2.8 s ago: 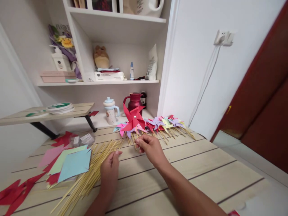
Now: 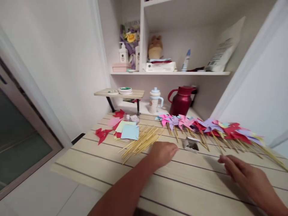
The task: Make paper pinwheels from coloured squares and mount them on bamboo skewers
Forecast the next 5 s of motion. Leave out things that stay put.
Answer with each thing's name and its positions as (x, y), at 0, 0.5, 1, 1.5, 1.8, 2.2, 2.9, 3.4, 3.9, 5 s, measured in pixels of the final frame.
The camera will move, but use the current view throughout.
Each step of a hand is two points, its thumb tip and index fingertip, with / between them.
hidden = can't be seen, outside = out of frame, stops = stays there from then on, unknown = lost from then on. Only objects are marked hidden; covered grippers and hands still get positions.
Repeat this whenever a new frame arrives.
light blue paper square: (130, 132) (130, 132) (134, 131) (128, 127) (130, 129) (129, 131) (129, 132) (130, 131) (137, 113) (182, 138)
left hand: (177, 151)/(178, 154) (134, 143)/(138, 134) (132, 138)/(134, 132) (125, 131)/(126, 133) (125, 134)/(126, 138) (119, 135)/(126, 135) (124, 140)/(127, 134) (123, 135)/(126, 135) (135, 116)/(137, 115) unknown
right hand: (222, 160)/(219, 165) (197, 172)/(195, 169) (196, 172)/(195, 171) (197, 173)/(196, 172) (198, 174)/(196, 172) (198, 173)/(196, 173) (198, 174)/(196, 173) (200, 175)/(197, 173) (197, 149)/(181, 149) (186, 137)/(188, 131)

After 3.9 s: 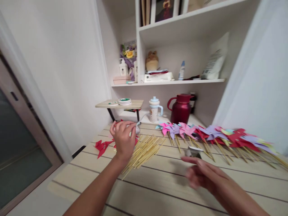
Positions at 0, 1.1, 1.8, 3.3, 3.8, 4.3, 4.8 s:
light blue paper square: (135, 124) (182, 147) (180, 150) (176, 151) (174, 149) (166, 145) (164, 143)
right hand: (198, 161)/(183, 160) (186, 148)/(189, 141) (186, 150)/(188, 143) (189, 149)/(186, 146) (184, 153)/(184, 143) (185, 156)/(184, 144) (176, 162)/(172, 156)

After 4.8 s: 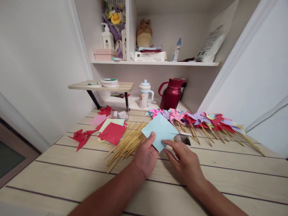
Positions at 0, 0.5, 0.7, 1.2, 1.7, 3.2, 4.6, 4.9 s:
light blue paper square: (160, 132) (158, 133) (161, 134) (162, 134) (166, 132) (166, 138) (175, 136) (175, 136)
left hand: (153, 129)/(158, 125) (150, 129)/(156, 126) (151, 130)/(158, 128) (154, 131)/(161, 129) (159, 134)/(167, 135) (167, 144)/(172, 152) (169, 140)/(167, 146) (168, 141)/(167, 147)
right hand: (167, 149)/(163, 143) (172, 147)/(167, 137) (170, 148)/(165, 141) (172, 147)/(168, 146) (174, 142)/(172, 145) (175, 142)/(176, 136) (177, 139)/(174, 137) (180, 136)/(178, 136)

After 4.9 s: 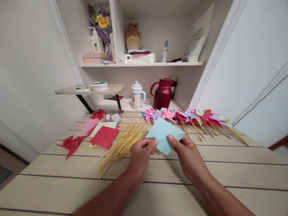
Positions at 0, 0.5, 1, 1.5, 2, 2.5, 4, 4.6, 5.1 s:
light blue paper square: (165, 136) (164, 135) (163, 137) (162, 137) (162, 138) (162, 138) (155, 139) (147, 136) (151, 136)
left hand: (157, 141)/(157, 148) (155, 138)/(156, 149) (159, 141)/(157, 149) (156, 141)/(155, 149) (159, 143)/(157, 152) (159, 139)/(162, 140) (153, 139)/(152, 146) (146, 135)/(145, 144) (149, 137)/(149, 146)
right hand: (168, 135)/(168, 135) (167, 136)/(167, 135) (163, 141)/(164, 140) (160, 143)/(163, 147) (163, 141)/(163, 143) (163, 140)/(162, 140) (162, 140)/(160, 139) (159, 148)/(163, 133) (158, 152)/(155, 148)

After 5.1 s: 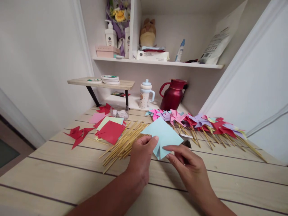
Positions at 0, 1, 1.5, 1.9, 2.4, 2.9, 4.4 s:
light blue paper square: (161, 136) (169, 136) (170, 138) (176, 148) (180, 145) (180, 139) (156, 134)
left hand: (160, 137)/(158, 146) (170, 143)/(163, 148) (167, 143)/(165, 147) (167, 149)/(171, 152) (168, 143)/(167, 139) (179, 149)/(175, 143) (154, 131)/(152, 137)
right hand: (168, 153)/(164, 150) (173, 147)/(175, 154) (186, 144)/(192, 129) (176, 153)/(176, 145) (176, 146)/(177, 146) (176, 139)/(175, 139) (164, 155)/(163, 140)

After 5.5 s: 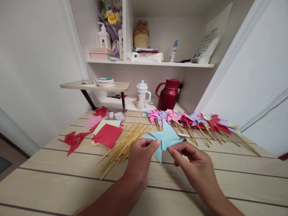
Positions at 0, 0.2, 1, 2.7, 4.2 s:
light blue paper square: (164, 139) (164, 139) (167, 139) (176, 143) (172, 141)
left hand: (162, 140)/(158, 145) (162, 141)/(158, 145) (160, 141)/(159, 145) (169, 141)/(166, 138) (165, 139)/(166, 139)
right hand: (169, 148)/(172, 155) (169, 149)/(173, 157) (173, 148)/(177, 140) (178, 140)/(175, 139) (173, 139)/(171, 138)

